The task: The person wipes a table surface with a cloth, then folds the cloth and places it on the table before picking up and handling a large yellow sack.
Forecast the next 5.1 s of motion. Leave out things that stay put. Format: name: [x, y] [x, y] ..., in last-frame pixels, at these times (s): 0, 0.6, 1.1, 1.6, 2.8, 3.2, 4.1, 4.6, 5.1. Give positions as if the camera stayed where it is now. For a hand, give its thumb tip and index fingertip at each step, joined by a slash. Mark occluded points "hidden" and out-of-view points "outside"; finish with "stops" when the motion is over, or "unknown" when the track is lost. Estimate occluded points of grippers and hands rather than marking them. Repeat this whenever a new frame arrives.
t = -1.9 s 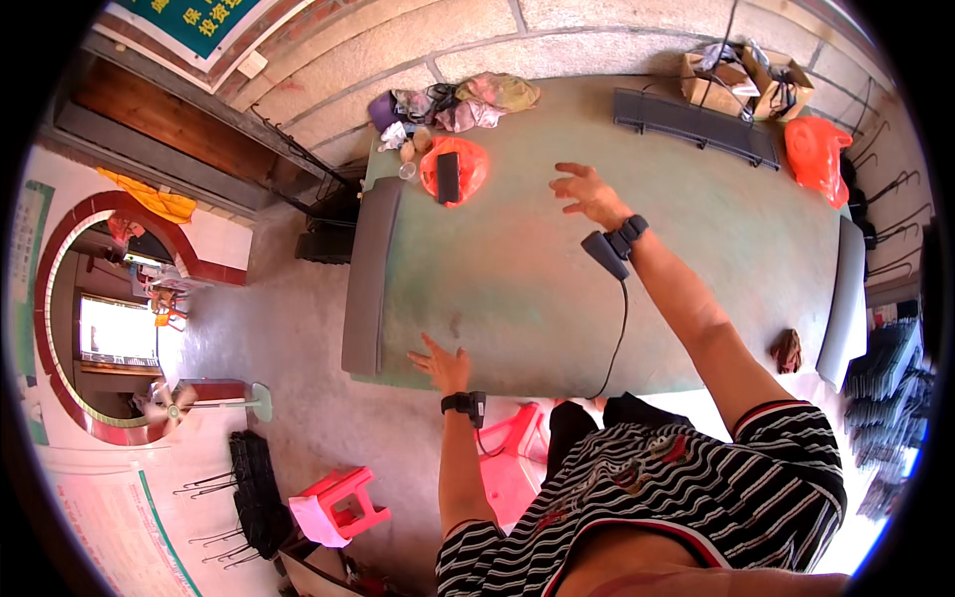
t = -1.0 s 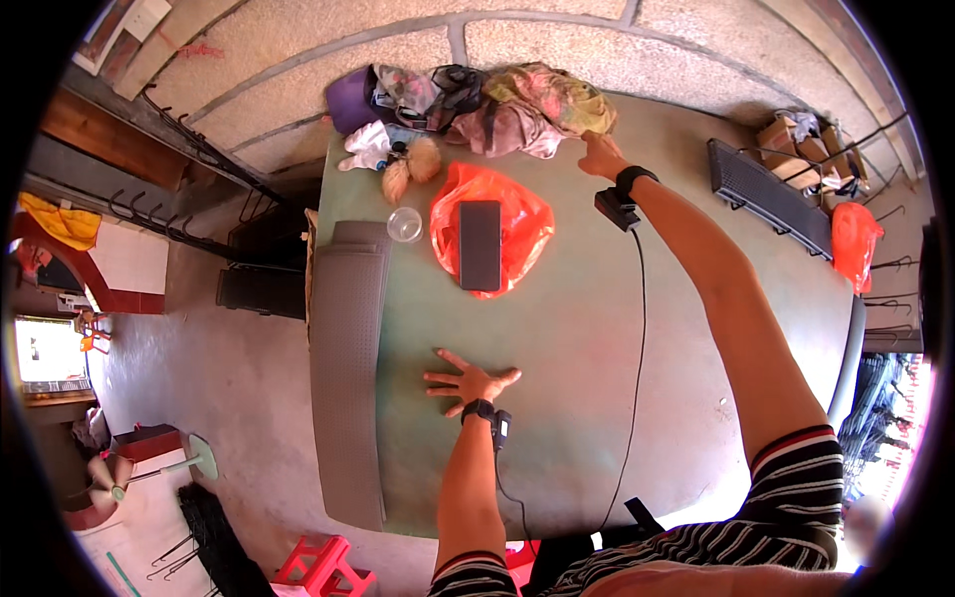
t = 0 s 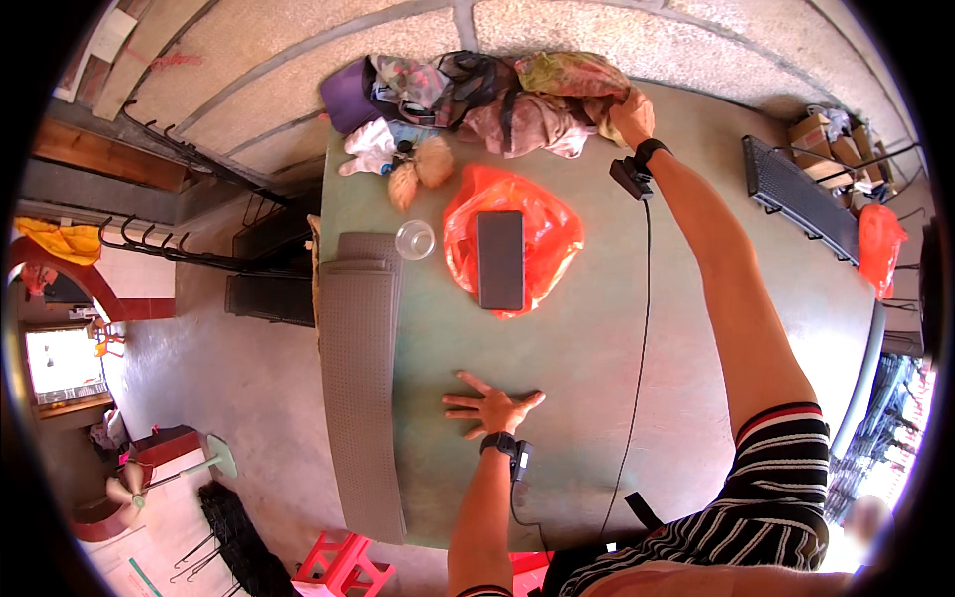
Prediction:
yellow-green and pink patterned cloth: [585, 87] [834, 323] [742, 430] [687, 411] [684, 381] [747, 473] [670, 309] [730, 288] [764, 466]
left hand: [542, 395]/[456, 378] [531, 385]/[451, 367] [697, 410]/[698, 401] [549, 482]/[541, 473] [549, 499]/[541, 485] [601, 490]/[596, 477] [609, 424]/[556, 378] [602, 423]/[546, 379] [605, 419]/[545, 374]
right hand: [616, 103]/[625, 98] [868, 358]/[875, 326] [801, 481]/[805, 454] [661, 455]/[699, 409] [682, 407]/[694, 385] [743, 488]/[756, 478] [673, 333]/[695, 302] [734, 301]/[743, 281] [765, 470]/[779, 467]

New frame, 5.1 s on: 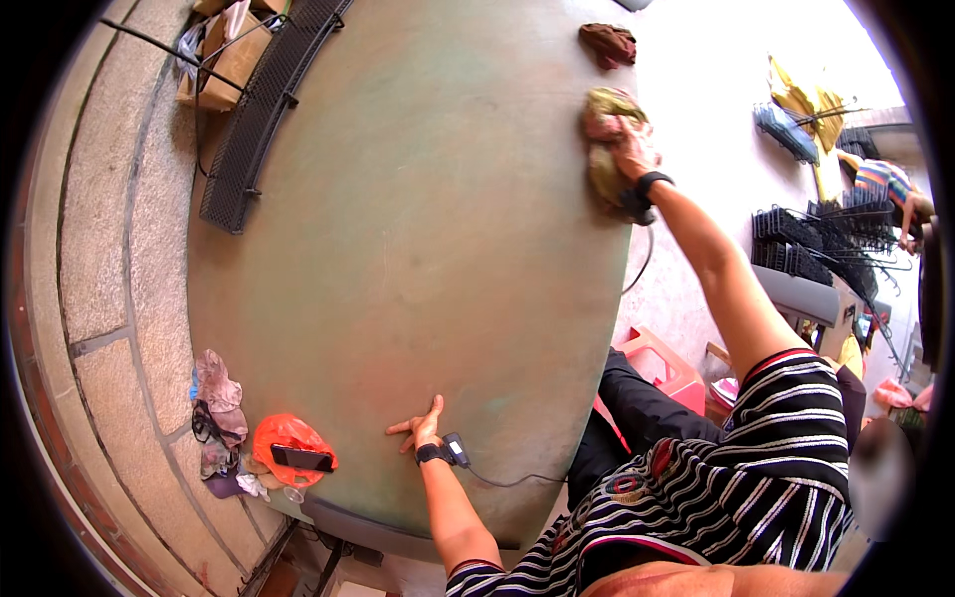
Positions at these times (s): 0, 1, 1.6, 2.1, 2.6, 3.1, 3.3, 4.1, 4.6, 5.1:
yellow-green and pink patterned cloth: [613, 143] [445, 489] [415, 391] [675, 223] [594, 255] [320, 385] [329, 363] [349, 107] [472, 48] [643, 137]
left hand: [442, 394]/[392, 433] [496, 517]/[485, 523] [501, 509]/[486, 511] [491, 453]/[476, 450] [482, 442]/[447, 453] [467, 424]/[422, 442] [470, 407]/[422, 434] [472, 429]/[424, 451] [470, 436]/[419, 453] [450, 426]/[405, 446]
right hand: [617, 145]/[623, 117] [466, 492]/[436, 486] [425, 398]/[405, 385] [672, 217]/[675, 196] [610, 253]/[601, 202] [324, 386]/[299, 373] [342, 371]/[314, 360] [350, 95]/[347, 87] [476, 47]/[485, 31] [635, 143]/[643, 119]

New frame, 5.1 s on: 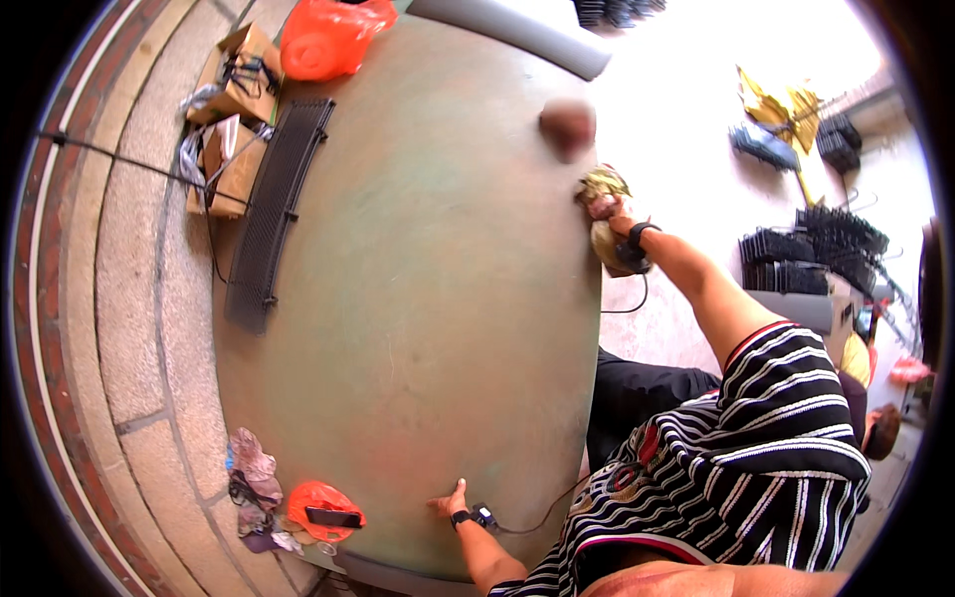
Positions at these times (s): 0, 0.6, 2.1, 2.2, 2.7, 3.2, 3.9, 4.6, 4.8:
yellow-green and pink patterned cloth: [607, 212] [614, 215] [445, 62] [422, 71] [368, 99] [459, 49] [606, 88] [625, 113] [664, 122]
small maroon cloth: [567, 127] [567, 127] [451, 282] [451, 282] [459, 284] [455, 285] [448, 281] [454, 279] [447, 285]
left hand: [462, 482]/[424, 502] [441, 375]/[393, 375] [492, 303]/[426, 327] [491, 297]/[426, 326] [501, 298]/[432, 327] [493, 303]/[423, 325] [486, 297]/[418, 324] stops
right hand: [600, 220]/[606, 194] [615, 233]/[606, 201] [454, 75]/[451, 58] [426, 76]/[426, 58] [364, 113]/[357, 107] [466, 55]/[462, 47] [612, 108]/[614, 87] [629, 115]/[626, 120] [666, 111]/[660, 95]

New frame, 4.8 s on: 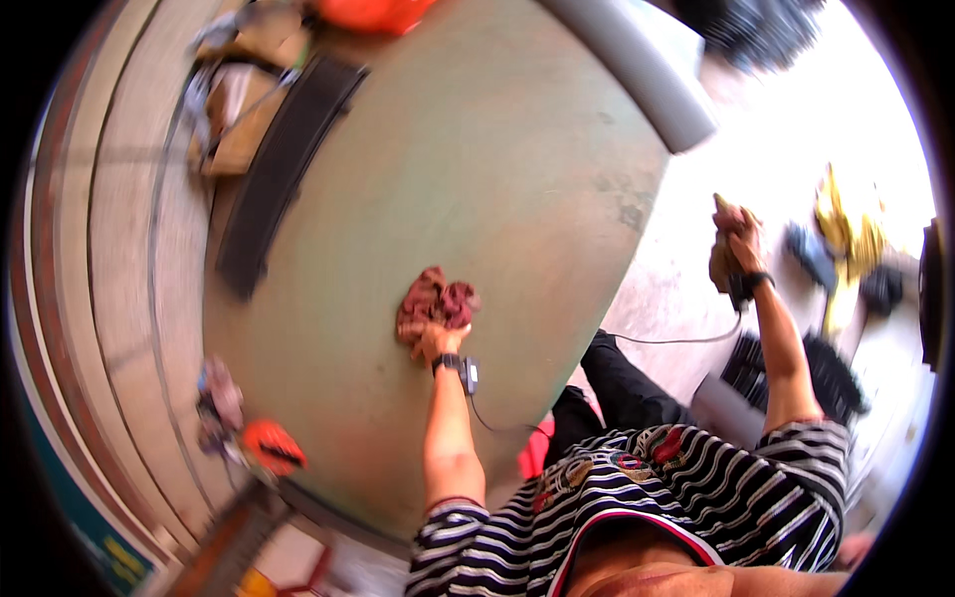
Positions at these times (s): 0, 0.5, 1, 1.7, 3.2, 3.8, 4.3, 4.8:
yellow-green and pink patterned cloth: [725, 249] [582, 102] [461, 246] [511, 378] [269, 372] [226, 347] stops
small maroon cloth: [434, 306] [437, 300] [441, 458] [439, 504] [408, 571] [402, 562] outside outside
left hand: [469, 327]/[401, 328] [440, 339]/[410, 324] [448, 472]/[427, 469] [448, 516]/[428, 513] [416, 579]/[405, 577] [414, 571]/[399, 566] outside outside
right hand: [736, 230]/[741, 210] [579, 101]/[579, 72] [466, 282]/[443, 276] [526, 410]/[510, 402] [224, 409]/[227, 398] [332, 473]/[334, 468] outside outside

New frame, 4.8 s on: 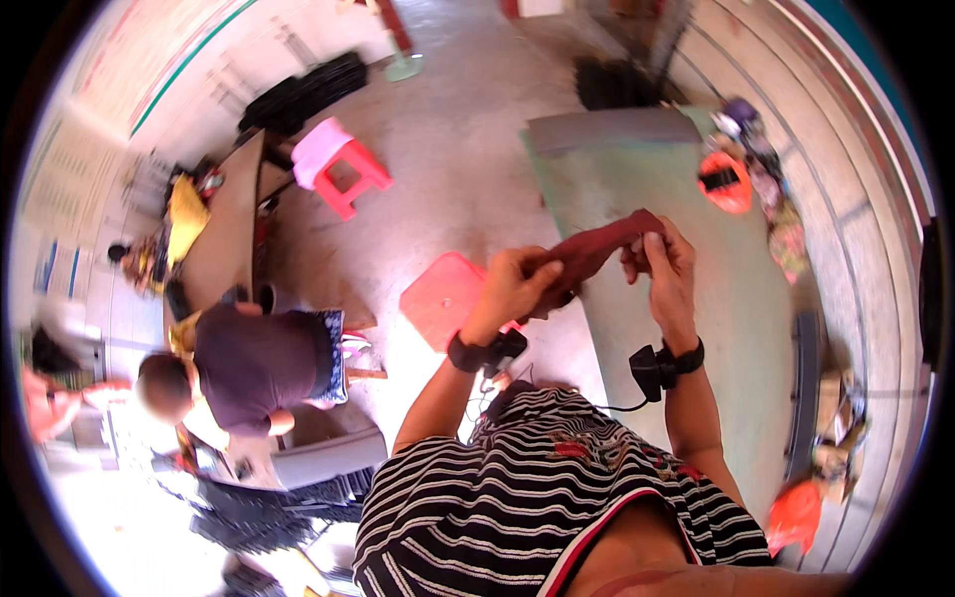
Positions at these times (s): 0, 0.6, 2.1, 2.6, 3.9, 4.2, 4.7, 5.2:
small maroon cloth: [585, 257] [394, 299] [419, 292] [402, 297] [369, 283] [380, 297] [376, 291] [376, 289]
left hand: [557, 270]/[559, 267] [446, 317]/[433, 279] [449, 302]/[442, 289] [434, 303]/[422, 274] [381, 263]/[387, 255] [389, 268]/[374, 249] [363, 278]/[378, 260] [394, 271]/[397, 260]
right hand: [654, 229]/[635, 224] [396, 276]/[385, 244] [412, 264]/[408, 274] [411, 275]/[403, 230] [368, 294]/[369, 285] [363, 282]/[347, 252] [370, 312]/[346, 279] [409, 313]/[395, 300]

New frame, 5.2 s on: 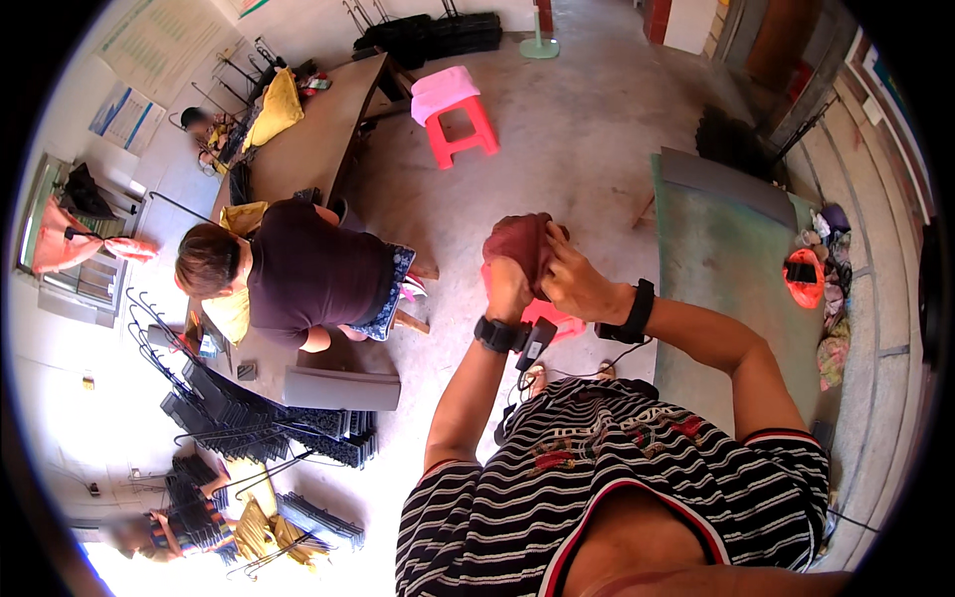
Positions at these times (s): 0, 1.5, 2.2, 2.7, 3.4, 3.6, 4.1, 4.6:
small maroon cloth: [521, 246] [583, 210] [581, 203] [536, 272] [604, 249] [614, 243] [672, 260] [717, 239]
left hand: [547, 237]/[550, 228] [491, 225]/[517, 219] [522, 224]/[587, 215] [574, 302]/[576, 285] [603, 217]/[614, 227] [605, 208]/[620, 228] [690, 224]/[684, 220] [705, 241]/[685, 207]
right hand: [546, 283]/[539, 265] [623, 154]/[603, 168] [557, 186]/[566, 175] [536, 251]/[540, 246] [610, 205]/[586, 214] [623, 216]/[603, 215] [682, 255]/[682, 228] [755, 205]/[730, 198]

